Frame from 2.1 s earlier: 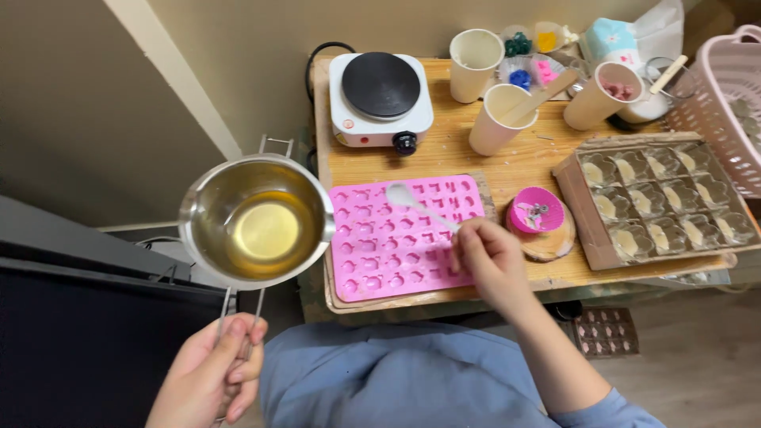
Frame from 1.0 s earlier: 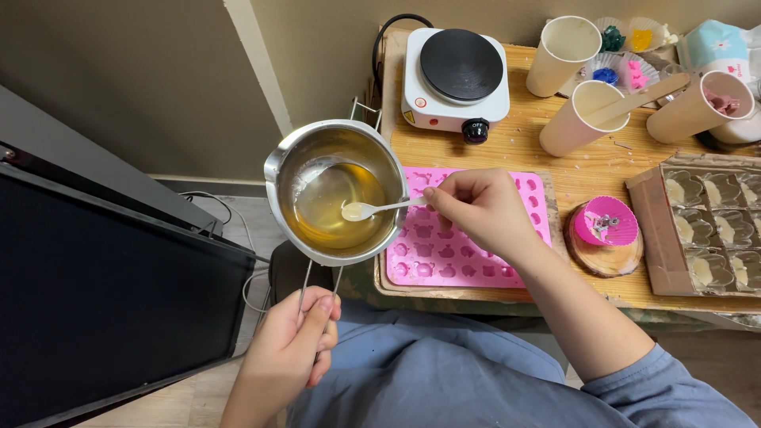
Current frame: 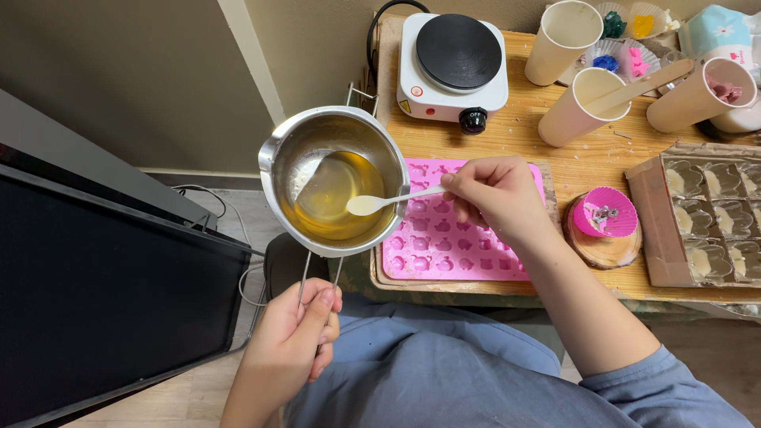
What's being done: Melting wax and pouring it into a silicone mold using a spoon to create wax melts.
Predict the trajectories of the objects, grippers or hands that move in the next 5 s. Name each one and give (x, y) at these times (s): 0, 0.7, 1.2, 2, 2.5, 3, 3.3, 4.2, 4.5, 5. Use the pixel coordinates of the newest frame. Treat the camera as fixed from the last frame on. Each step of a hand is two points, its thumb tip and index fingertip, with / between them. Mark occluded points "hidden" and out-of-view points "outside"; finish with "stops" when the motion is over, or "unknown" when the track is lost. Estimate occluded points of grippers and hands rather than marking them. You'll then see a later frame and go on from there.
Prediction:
stainless steel melting pot: (334, 182) (329, 179) (330, 177) (327, 175) (317, 169) (318, 170) (320, 171) (324, 173) (323, 175) (335, 178)
small white plastic spoon: (395, 199) (400, 192) (400, 190) (436, 189) (469, 226) (470, 238) (472, 237) (470, 248) (482, 235) (418, 191)
right hand: (449, 178)/(452, 197) (452, 172)/(456, 194) (453, 172)/(457, 193) (495, 176)/(500, 194) (528, 214)/(528, 230) (522, 225)/(524, 244) (520, 225)/(528, 244) (509, 262)/(525, 266) (536, 245)/(546, 248) (473, 194)/(478, 197)

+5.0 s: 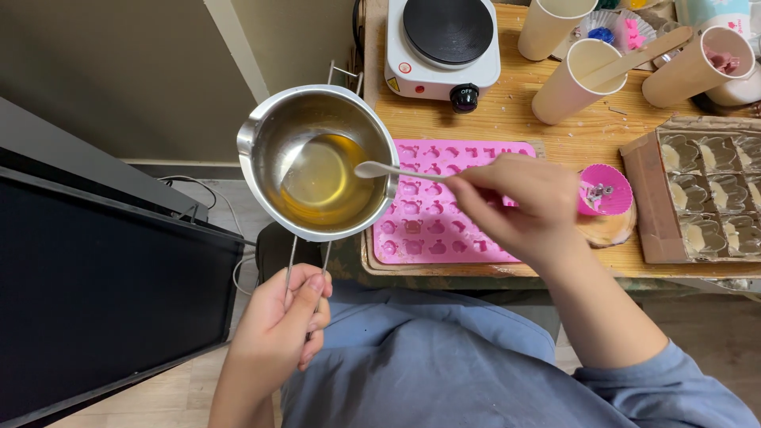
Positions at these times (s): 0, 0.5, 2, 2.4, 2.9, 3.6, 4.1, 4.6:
small white plastic spoon: (402, 172) (350, 167) (369, 169) (358, 152) (373, 160) (379, 173) (384, 174) (438, 180)
right hand: (458, 174)/(463, 177) (385, 182)/(394, 176) (407, 179)/(421, 178) (404, 168)/(420, 169) (411, 176)/(422, 173) (423, 151)/(427, 167) (437, 147)/(437, 163) (499, 157)/(501, 171)

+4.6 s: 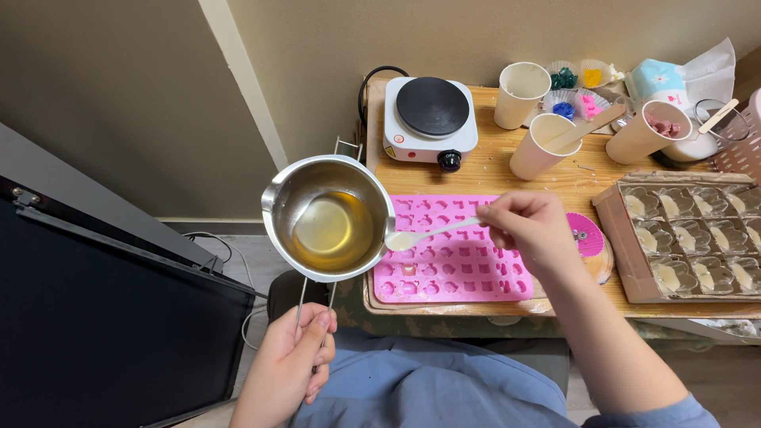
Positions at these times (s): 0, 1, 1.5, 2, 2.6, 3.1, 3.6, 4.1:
small white plastic spoon: (433, 232) (448, 258) (444, 267) (447, 266) (390, 229) (382, 233) (407, 227) (452, 248)
right hand: (485, 211)/(487, 223) (488, 248)/(494, 258) (482, 274)/(494, 274) (485, 276)/(499, 278) (429, 226)/(437, 230) (423, 214)/(429, 224) (458, 202)/(465, 216) (503, 231)/(503, 239)

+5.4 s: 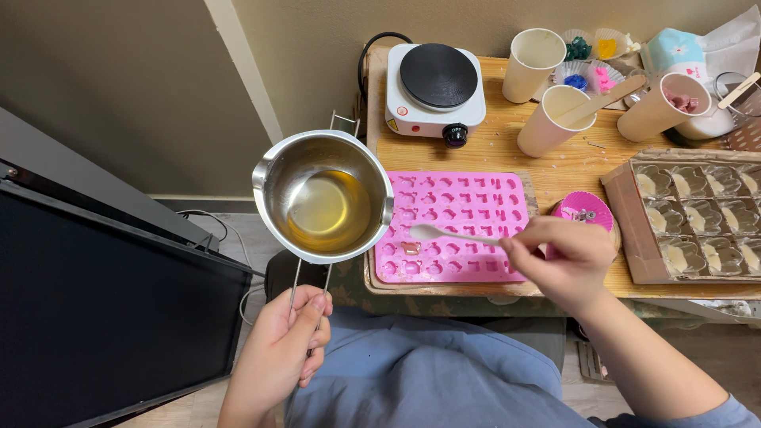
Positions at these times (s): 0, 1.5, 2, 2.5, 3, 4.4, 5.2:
small white plastic spoon: (457, 235) (386, 206) (391, 206) (421, 196) (451, 219) (451, 228) (386, 211)
right hand: (503, 241)/(510, 246) (434, 181)/(442, 195) (439, 181)/(446, 194) (474, 176)/(476, 189) (499, 202)/(500, 211) (492, 238)/(503, 240) (424, 199)/(431, 209)

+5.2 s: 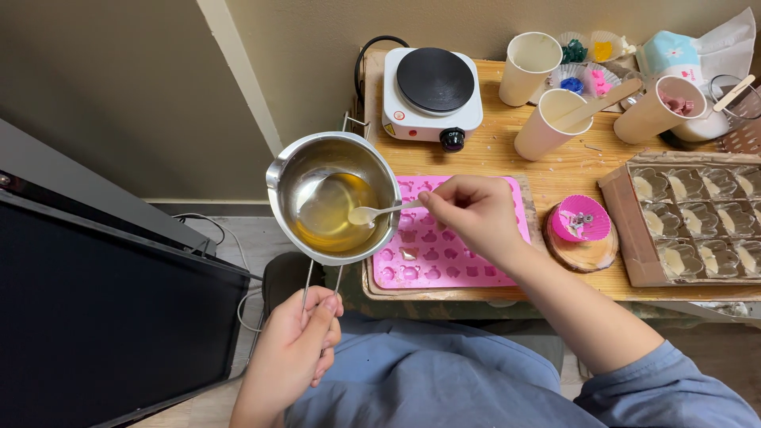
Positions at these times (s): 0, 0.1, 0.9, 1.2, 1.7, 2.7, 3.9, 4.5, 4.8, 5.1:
small white plastic spoon: (386, 210) (385, 212) (402, 203) (442, 202) (450, 221) (446, 231) (384, 211) (452, 217) (448, 230) (445, 233)
right hand: (425, 199)/(431, 208) (426, 194)/(432, 207) (452, 180)/(456, 193) (495, 182)/(498, 193) (499, 209)/(499, 219) (485, 244)/(496, 243) (430, 189)/(434, 203) (505, 205)/(506, 215) (495, 232)/(500, 237) (490, 243)/(496, 246)

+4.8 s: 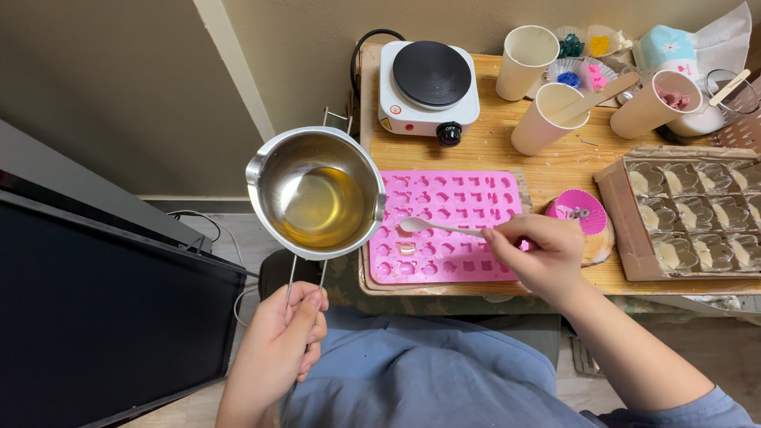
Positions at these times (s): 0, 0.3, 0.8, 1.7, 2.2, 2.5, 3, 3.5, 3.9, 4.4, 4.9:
small white plastic spoon: (444, 227) (440, 230) (449, 213) (371, 201) (380, 199) (384, 198) (393, 191) (440, 192) (442, 207) (438, 207) (429, 221)
right hand: (491, 229)/(495, 234) (485, 240)/(491, 243) (500, 218)/(502, 223) (413, 180)/(419, 195) (428, 173)/(435, 189) (432, 173)/(437, 188) (442, 168)/(446, 182) (494, 172)/(496, 185) (491, 192)/(490, 201) (476, 195)/(482, 206) (456, 237)/(472, 239)

